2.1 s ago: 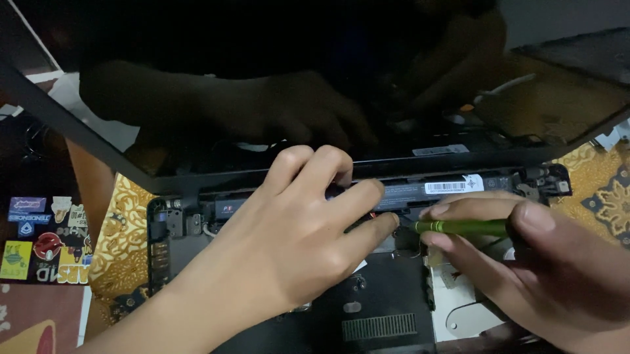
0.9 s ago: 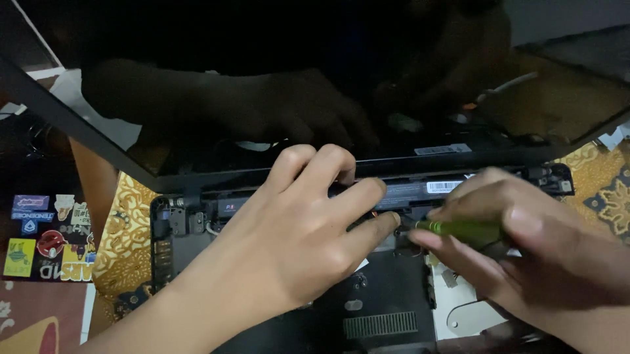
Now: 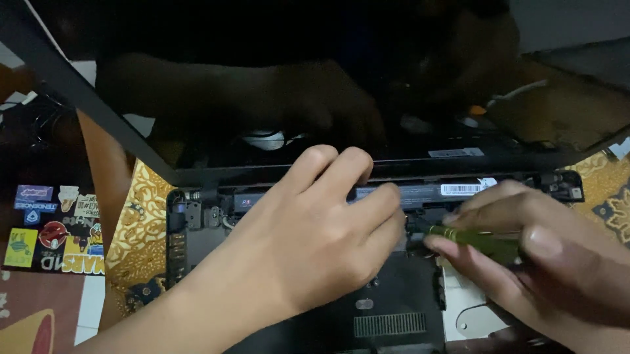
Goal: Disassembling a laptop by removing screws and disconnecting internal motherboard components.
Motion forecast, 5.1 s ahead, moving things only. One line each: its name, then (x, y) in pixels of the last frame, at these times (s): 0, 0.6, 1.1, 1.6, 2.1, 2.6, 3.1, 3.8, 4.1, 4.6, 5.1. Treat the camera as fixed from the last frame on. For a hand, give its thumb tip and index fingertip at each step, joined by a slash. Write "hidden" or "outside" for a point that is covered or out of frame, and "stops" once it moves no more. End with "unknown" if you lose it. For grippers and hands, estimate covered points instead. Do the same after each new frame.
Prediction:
green precision screwdriver: (474, 239) (475, 237) (475, 235) (472, 236) (470, 231) (478, 242) (577, 212) (587, 211) (580, 239) (562, 251) (552, 238)
black cable with white connector: hidden hidden hidden hidden hidden hidden (486, 262) (471, 250) (465, 264) stops
left hand: (391, 207)/(383, 219) (369, 197)/(362, 215) (366, 191)/(351, 224) (371, 195)/(357, 220) (368, 195)/(353, 224) (366, 196)/(353, 228) (372, 208)/(367, 221) (409, 299)/(444, 239) (418, 287)/(449, 233) (429, 295)/(448, 236) (414, 276)/(448, 229)
right hand: (456, 249)/(460, 214) (491, 219)/(440, 229) (470, 232)/(442, 218) (443, 257)/(454, 204) (466, 245)/(442, 222) (502, 231)/(448, 232) (503, 236)/(514, 202) (556, 253)/(522, 222) (542, 274)/(514, 235) (529, 288)/(507, 244) (521, 278)/(499, 235)

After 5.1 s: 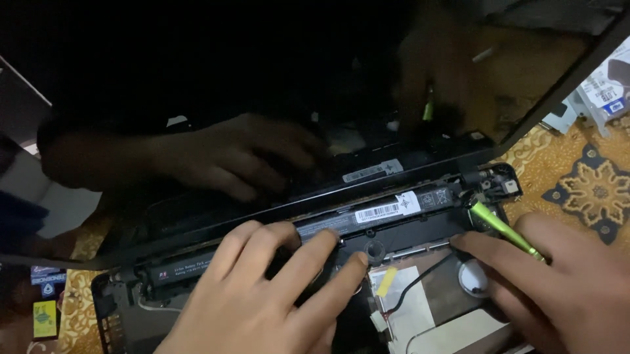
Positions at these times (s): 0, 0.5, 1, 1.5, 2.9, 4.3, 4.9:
green precision screwdriver: (506, 231) (508, 233) (538, 219) (527, 218) (457, 253) (588, 214) (563, 226)
black cable with white connector: (421, 275) (424, 277) (428, 273) (433, 261) (392, 261) (420, 256) (424, 251)
left hand: (338, 314)/(358, 262) (344, 314)/(337, 292) (336, 347)/(342, 309) (327, 313)/(298, 320) (309, 351)/(317, 337) (363, 322)/(369, 295) (371, 291)/(371, 280)
right hand: (480, 281)/(453, 235) (476, 274)/(453, 234) (498, 266)/(482, 235) (491, 274)/(476, 238) (424, 302)/(408, 265) (545, 289)/(519, 244) (537, 282)/(500, 222)

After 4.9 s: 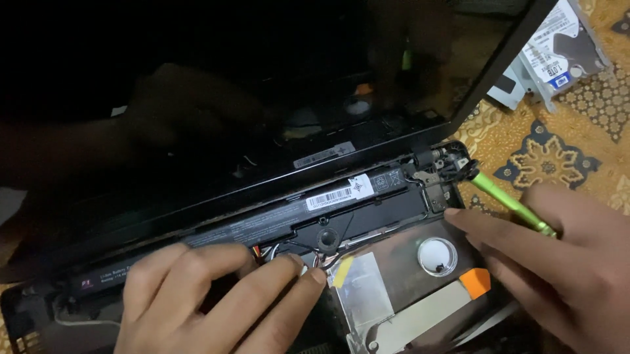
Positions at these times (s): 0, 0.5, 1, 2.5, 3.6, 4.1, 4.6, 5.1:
green precision screwdriver: (512, 204) (511, 210) (484, 231) (511, 197) (517, 202) (486, 211) (559, 173) (591, 142)
black cable with white connector: (379, 237) (379, 237) (376, 237) (449, 217) (449, 216) stops
left hand: (318, 284)/(316, 272) (317, 282)/(313, 268) (305, 275)/(308, 262) (409, 224)/(433, 218) (410, 234)/(437, 212) (424, 223)/(433, 213) (415, 221)/(422, 224) (413, 225)/(423, 215)
right hand: (490, 261)/(454, 203) (499, 267)/(454, 195) (476, 269)/(476, 254) (501, 242)/(456, 212) (511, 249)/(463, 204) (480, 281)/(454, 210) (546, 217)/(528, 182) (542, 169)/(502, 172)

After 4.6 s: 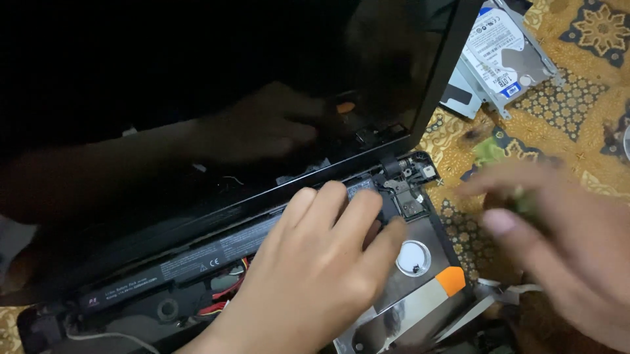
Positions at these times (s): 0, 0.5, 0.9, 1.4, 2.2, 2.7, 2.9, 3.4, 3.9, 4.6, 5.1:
green precision screwdriver: (507, 175) (523, 147) (487, 156) (481, 163) (478, 165) (474, 168) (477, 164) (480, 173) (490, 189) (457, 211) (452, 215)
black cable with white connector: (413, 218) (410, 217) (410, 215) (411, 214) (407, 214) (407, 216) (408, 216) (404, 219) (401, 221) (375, 232) (374, 234)
left hand: (379, 226)/(386, 228) (377, 230)/(385, 220) (379, 225)/(388, 216) (378, 220)/(389, 218) (379, 216)/(383, 219) (386, 228)/(388, 223) (381, 244)/(388, 226) (368, 265)/(385, 226) (352, 259)/(375, 232) (346, 259)/(346, 256) (350, 257)/(349, 260)
right hand: (500, 215)/(483, 184) (487, 173)/(455, 177) (452, 171)/(433, 190) (442, 184)/(431, 203) (438, 183)/(423, 202) (434, 184)/(425, 212) (437, 181)/(423, 203) (440, 194)/(422, 210) (446, 206)/(420, 218) (418, 224)/(386, 219) (411, 229)/(384, 222)

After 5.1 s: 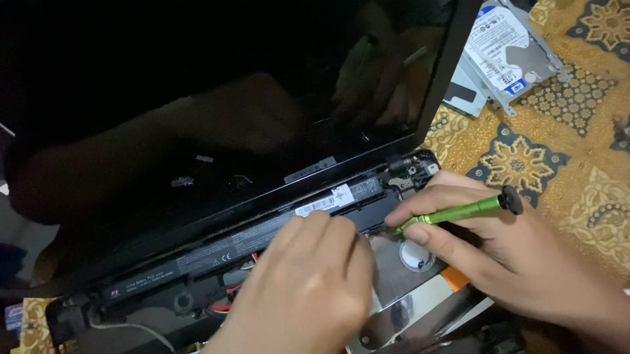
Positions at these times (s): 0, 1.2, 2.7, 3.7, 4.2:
green precision screwdriver: (455, 213) (452, 211) (428, 244) hidden hidden
black cable with white connector: (378, 232) (361, 238) (334, 251) (331, 251) (326, 251)
left hand: (355, 254)/(354, 257) (326, 274)/(328, 264) (317, 282)/(314, 267) (303, 281)/(304, 270) (309, 268)/(307, 265)
right hand: (414, 227)/(388, 221) (414, 224)/(386, 216) (383, 255)/(354, 237) unknown

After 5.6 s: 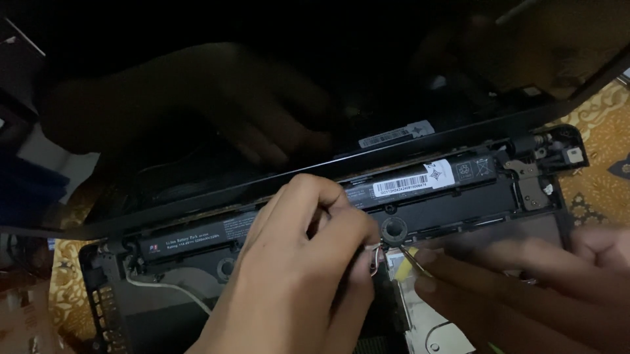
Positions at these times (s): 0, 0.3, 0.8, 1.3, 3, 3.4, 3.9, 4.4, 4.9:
green precision screwdriver: (458, 310) (456, 309) (453, 310) (456, 317) outside outside outside outside outside
black cable with white connector: (396, 247) (401, 245) (399, 248) (401, 252) (438, 235) stops
left hand: (355, 264)/(368, 245) (351, 266)/(366, 257) (368, 256)/(364, 217) (378, 276)/(371, 235) (365, 318)/(375, 260) (369, 307)/(372, 255) (373, 298)/(375, 256) (373, 301)/(380, 255) (367, 301)/(382, 251)
right hand: (525, 290)/(422, 276) (501, 299)/(420, 285) (519, 299)/(444, 267) (540, 278)/(426, 277) outside outside/(588, 149) (628, 234)/(579, 184) (603, 255)/(549, 199) outside/(610, 193)

